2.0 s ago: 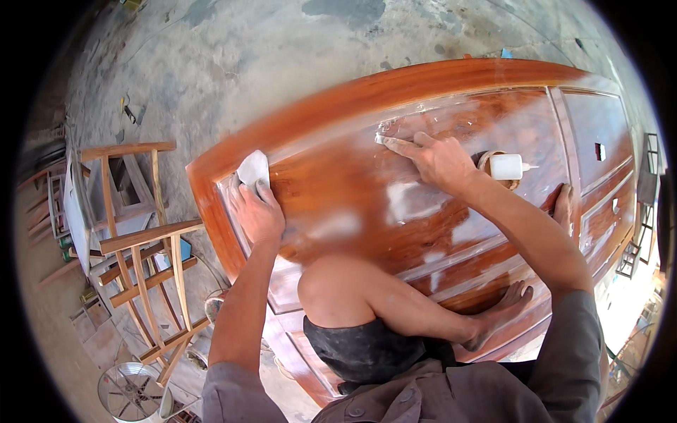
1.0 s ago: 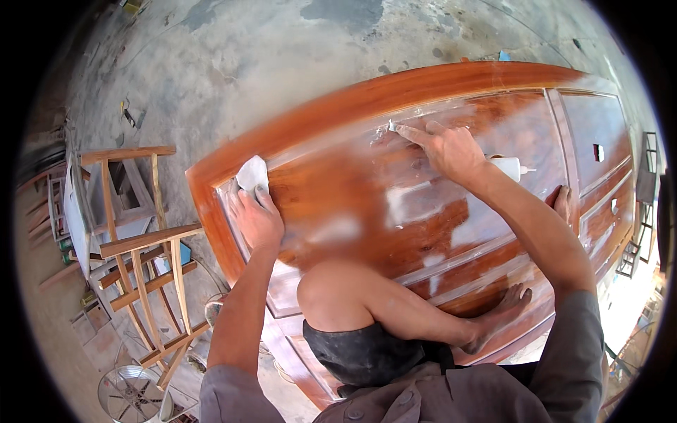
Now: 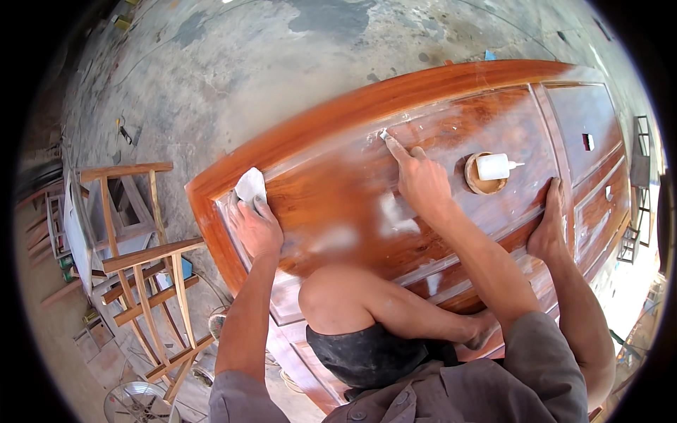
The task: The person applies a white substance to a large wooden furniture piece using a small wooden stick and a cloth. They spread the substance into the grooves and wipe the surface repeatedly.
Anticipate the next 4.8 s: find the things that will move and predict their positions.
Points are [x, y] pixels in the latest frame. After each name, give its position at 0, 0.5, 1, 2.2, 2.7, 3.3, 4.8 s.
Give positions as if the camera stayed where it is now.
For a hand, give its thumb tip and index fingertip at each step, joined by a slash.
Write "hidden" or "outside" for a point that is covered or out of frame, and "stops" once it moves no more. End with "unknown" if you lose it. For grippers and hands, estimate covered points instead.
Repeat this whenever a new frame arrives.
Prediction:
small wooden-handled scraper: [396, 149] [396, 155] [392, 155] [390, 148] [391, 149] [405, 151] [433, 227]
folded white and blue sanding cloth: [251, 186] [251, 186] [250, 187] [251, 185] [251, 185] [252, 186] [422, 262]
left hand: [257, 200]/[243, 200] [257, 200]/[244, 200] [257, 200]/[244, 200] [261, 201]/[243, 201] [260, 200]/[244, 201] [260, 200]/[245, 201] [406, 247]/[410, 230]
right hand: [410, 167]/[392, 138] [407, 173]/[394, 143] [406, 173]/[390, 143] [402, 171]/[386, 139] [403, 169]/[388, 139] [414, 178]/[399, 144] [434, 241]/[430, 239]

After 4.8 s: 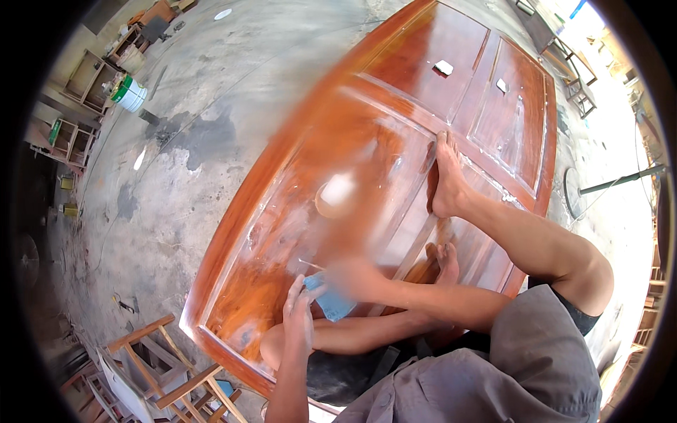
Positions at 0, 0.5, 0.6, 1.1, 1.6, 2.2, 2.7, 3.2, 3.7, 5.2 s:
small wooden-handled scraper: [322, 268] [322, 266] [319, 267] [326, 255] stops
folded white and blue sanding cloth: [331, 296] [327, 292] [323, 291] [246, 275] [264, 245] [259, 249] [251, 252] [266, 235] [257, 249] [250, 266]
left hand: [306, 294]/[310, 279] [339, 294]/[323, 270] [330, 292]/[316, 268] [256, 282]/[244, 259] [266, 262]/[253, 243] [267, 252]/[259, 235] [266, 256]/[259, 238] [267, 253]/[259, 236] [265, 252]/[257, 235] [266, 267]/[257, 248]
right hand: [326, 277]/[328, 276] [324, 274]/[330, 280] [320, 273]/[325, 276] [331, 258]/[315, 245] [334, 258]/[317, 246] stops

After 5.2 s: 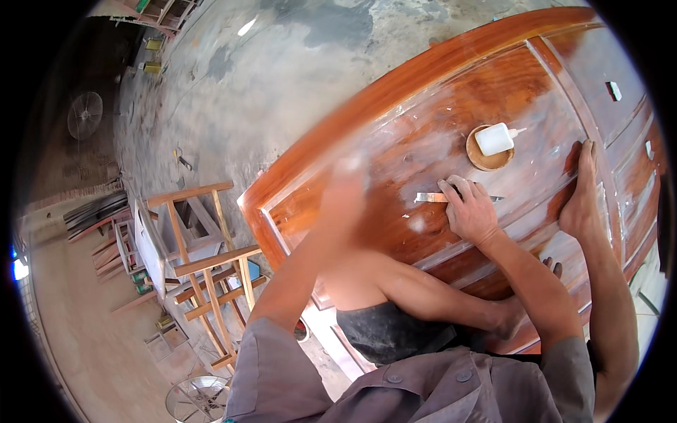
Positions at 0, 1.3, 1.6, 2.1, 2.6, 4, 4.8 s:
small wooden-handled scraper: [446, 198] [442, 201] [446, 211] [498, 224] [552, 180] hidden [570, 152]
folded white and blue sanding cloth: [351, 169] [350, 162] [350, 174] [298, 238] [300, 266] [291, 242] [489, 142]
small round brown bowl: [490, 148] [490, 148] [490, 148] [490, 148] [490, 148] [493, 136] [552, 131]
white glue bottle with nozzle: [494, 140] [494, 140] [494, 140] [494, 140] [494, 140] [494, 128] [553, 127]
left hand: [369, 178]/[369, 153] [368, 168]/[369, 145] [354, 183]/[359, 160] [313, 245]/[296, 225] [333, 286]/[309, 265] [302, 240]/[281, 226] [481, 142]/[463, 95]
right hand: [453, 204]/[444, 183] [448, 205]/[440, 184] [454, 212]/[447, 191] [508, 227]/[507, 197] [565, 188]/[554, 150] [500, 145]/[501, 139] [571, 152]/[568, 155]

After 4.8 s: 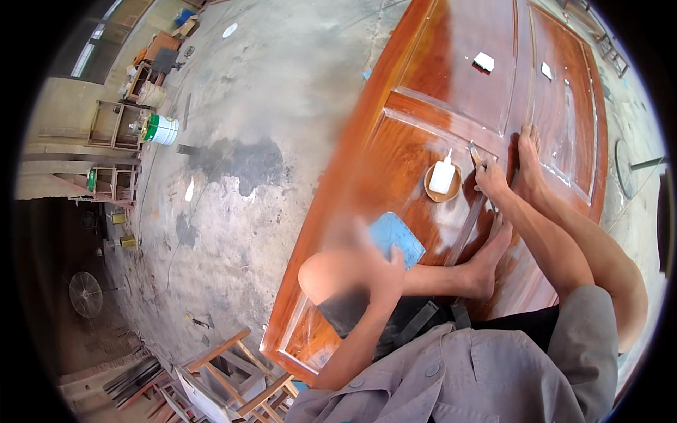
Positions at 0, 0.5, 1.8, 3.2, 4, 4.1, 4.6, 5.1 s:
folded white and blue sanding cloth: [395, 240] [404, 235] [368, 253] [371, 166] [386, 128] [390, 118] [396, 117] [397, 117]
left hand: [389, 243]/[358, 220] [393, 227]/[391, 219] [359, 241]/[362, 233] [292, 257]/[296, 264] stops
right hand: [481, 166]/[482, 168] [411, 220]/[398, 198] [388, 253]/[384, 241] [386, 158]/[373, 155] [392, 135]/[382, 132] [400, 117]/[389, 115] [403, 114]/[397, 114] [406, 113]/[398, 114]

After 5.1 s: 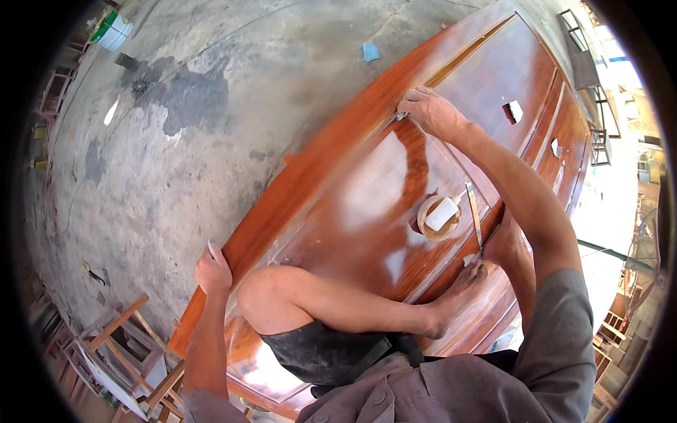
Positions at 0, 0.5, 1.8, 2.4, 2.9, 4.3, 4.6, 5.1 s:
folded white and blue sanding cloth: [402, 114] [369, 146] [429, 98] [415, 123] [481, 158] [428, 90] [429, 91] [483, 166]
right hand: [416, 115]/[406, 112] [385, 146]/[371, 144] [433, 107]/[429, 100] [417, 131]/[417, 127] [481, 159]/[484, 159] [438, 101]/[434, 98] [438, 102]/[436, 98] [489, 173]/[488, 170]

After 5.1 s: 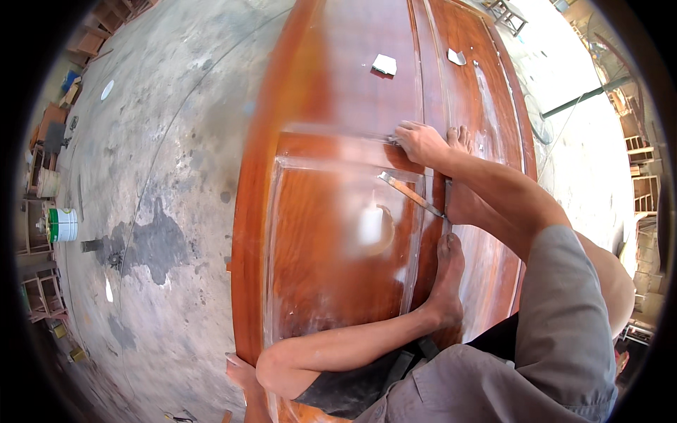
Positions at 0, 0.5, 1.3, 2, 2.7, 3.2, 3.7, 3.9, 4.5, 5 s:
folded white and blue sanding cloth: [395, 140] [415, 143] [355, 130] [294, 124] [311, 126] [292, 123] [275, 205] [278, 184] [283, 249] [292, 314]
left hand: [227, 352]/[241, 361] [227, 351]/[239, 358] [229, 356]/[241, 360] [231, 357]/[243, 363] [230, 357]/[241, 359] [232, 353]/[243, 355] [234, 354]/[244, 358] [236, 350]/[244, 355] [235, 348]/[243, 352] [264, 296]/[291, 289]
right hand: [405, 141]/[402, 138] [416, 149]/[417, 143] [353, 133]/[357, 131] [301, 125]/[302, 125] [305, 125]/[309, 125] [290, 121]/[294, 121] [287, 202]/[278, 204] [290, 184]/[280, 186] [279, 312]/[272, 314] [298, 302]/[292, 297]

